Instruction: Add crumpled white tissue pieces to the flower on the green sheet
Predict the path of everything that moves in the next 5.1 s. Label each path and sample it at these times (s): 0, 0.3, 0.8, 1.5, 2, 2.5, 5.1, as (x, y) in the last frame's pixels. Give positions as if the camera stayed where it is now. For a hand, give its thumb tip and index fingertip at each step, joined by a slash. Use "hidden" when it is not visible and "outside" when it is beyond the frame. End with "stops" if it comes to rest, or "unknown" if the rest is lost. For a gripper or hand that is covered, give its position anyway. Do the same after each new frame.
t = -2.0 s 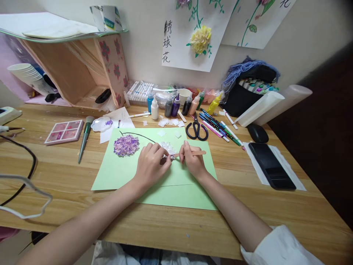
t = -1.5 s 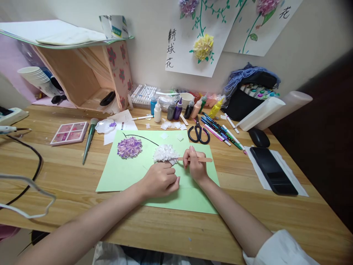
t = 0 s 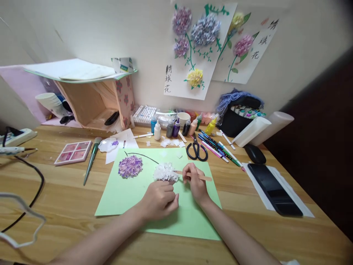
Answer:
flat wooden craft stick: (194, 176) (202, 167) (208, 168) (182, 184) (186, 187) (181, 187) (212, 168)
small white tissue piece: (179, 155) (176, 160) (169, 170) (157, 186) (160, 183) (160, 182) hidden
left hand: (175, 192)/(168, 203) (170, 155)/(168, 156) (175, 148)/(175, 150) (160, 183)/(160, 184) (159, 180)/(158, 182) (158, 178)/(157, 180) (148, 170)/(145, 182)
right hand: (191, 162)/(184, 176) (200, 156)/(194, 163) (204, 156)/(200, 161) (173, 176)/(171, 187) (176, 177)/(174, 190) (170, 181)/(170, 192) (175, 145)/(164, 144)

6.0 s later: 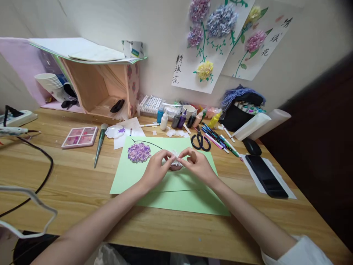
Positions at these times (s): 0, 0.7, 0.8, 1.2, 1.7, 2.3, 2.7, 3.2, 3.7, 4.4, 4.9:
flat wooden craft stick: (193, 157) (204, 173) (204, 176) (201, 180) (204, 162) (207, 146) (210, 154) (214, 167) (195, 172) (197, 169) (200, 169)
small white tissue piece: (176, 158) (183, 163) (183, 162) (181, 163) (180, 166) (180, 165) (177, 168) (176, 172) (174, 168) stops
left hand: (175, 157)/(175, 159) (183, 164)/(181, 167) (184, 164)/(182, 168) (184, 164)/(182, 168) (181, 168)/(180, 172) (177, 167)/(177, 171) (178, 172)/(179, 175) (174, 171)/(174, 175) (173, 169)/(172, 173) (173, 164)/(171, 167) (172, 163)/(172, 165)
right hand: (178, 158)/(180, 159) (190, 164)/(186, 162) (190, 165)/(185, 162) (189, 166)/(182, 163) (185, 167)/(181, 166) (198, 147)/(197, 144) (180, 167)/(180, 169) (214, 155)/(197, 162) (186, 165)/(183, 172) (189, 160)/(185, 167) (194, 159)/(187, 167)

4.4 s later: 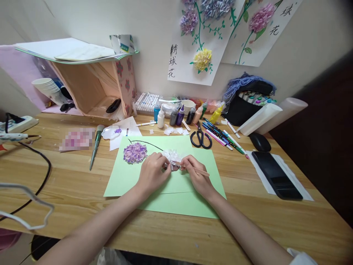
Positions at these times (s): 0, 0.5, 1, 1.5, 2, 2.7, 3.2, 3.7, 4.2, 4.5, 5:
flat wooden craft stick: (194, 170) (196, 170) (201, 176) (195, 173) (193, 170) (176, 144) (206, 141) (193, 152) (192, 152) (199, 154) (188, 172)
small white tissue piece: hidden hidden hidden hidden hidden hidden hidden (185, 140) (186, 143) (185, 155) (172, 168)
right hand: (185, 160)/(182, 167) (190, 160)/(183, 168) (195, 165)/(186, 175) (185, 163)/(180, 172) (184, 159)/(180, 168) (167, 141)/(172, 154) (198, 136)/(192, 141) (186, 154)/(186, 155) (185, 154)/(186, 154) (188, 153)/(191, 155) (177, 172)/(179, 173)

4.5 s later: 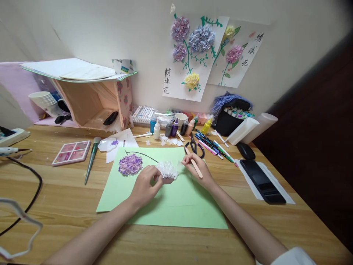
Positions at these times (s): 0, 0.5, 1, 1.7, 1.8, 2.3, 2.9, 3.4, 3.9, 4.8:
flat wooden craft stick: (194, 163) (184, 182) (185, 186) (183, 184) (186, 185) (181, 189) (163, 168) (170, 158) (175, 151) (175, 139)
small white tissue piece: (180, 165) (169, 179) (162, 186) (161, 180) (161, 180) (161, 179) hidden hidden hidden hidden
left hand: (161, 176)/(160, 181) (166, 178)/(165, 181) (159, 183)/(157, 186) (159, 177)/(157, 180) (159, 176)/(157, 179) (158, 175)/(156, 179) (150, 165)/(147, 175) (149, 166)/(146, 175) (150, 167)/(147, 177) (148, 164)/(148, 173)
right hand: (183, 163)/(186, 165) (173, 182)/(176, 183) (178, 179)/(176, 188) (176, 180)/(173, 187) (178, 180)/(176, 189) (174, 184)/(173, 192) (163, 166)/(166, 173) (162, 150)/(160, 151) (167, 148)/(169, 150) (166, 140)/(171, 142)

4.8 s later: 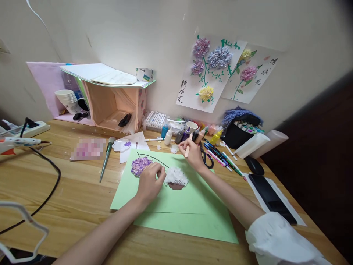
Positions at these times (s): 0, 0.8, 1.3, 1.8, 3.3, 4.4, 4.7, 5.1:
flat wooden craft stick: (189, 146) (203, 185) (207, 194) (201, 191) (201, 191) (199, 189) (199, 189) (201, 185)
small white tissue piece: (175, 149) (184, 184) (180, 193) (182, 193) (179, 184) hidden hidden hidden
small white tissue piece: hidden hidden hidden hidden hidden hidden (174, 174) (182, 180)
left hand: (163, 168)/(162, 177) (182, 183)/(180, 188) (177, 189)/(176, 191) (178, 189)/(177, 192) (176, 179)/(174, 182) (171, 173)/(170, 175) (171, 171)/(170, 174) (181, 180)/(179, 184)
right hand: (179, 146)/(185, 149) (192, 181)/(198, 186) (204, 183)/(194, 195) (194, 182)/(188, 192) (196, 182)/(189, 192) (192, 179)/(188, 191) (194, 180)/(189, 193) (192, 182)/(192, 183)

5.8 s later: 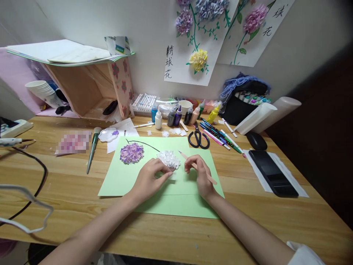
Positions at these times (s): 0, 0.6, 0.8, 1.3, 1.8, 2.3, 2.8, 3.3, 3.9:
flat wooden craft stick: (199, 169) (195, 172) (196, 172) (194, 171) (194, 166) (195, 172) (194, 172) (194, 172) (193, 162)
small white tissue piece: (173, 176) (173, 179) (173, 178) (173, 178) (174, 166) (174, 167) hidden hidden hidden
left hand: (171, 173)/(170, 175) (171, 175)/(170, 178) (170, 175)/(170, 177) (171, 175)/(170, 178) (173, 163)/(172, 167) (171, 162)/(172, 164) (163, 156)/(164, 157) stops
right hand: (196, 160)/(186, 167) (190, 162)/(185, 178) (192, 161)/(186, 177) (187, 161)/(182, 176) (190, 156)/(183, 169) (189, 161)/(184, 176) (188, 163)/(184, 176) (187, 162)/(184, 176) (189, 151)/(185, 168)

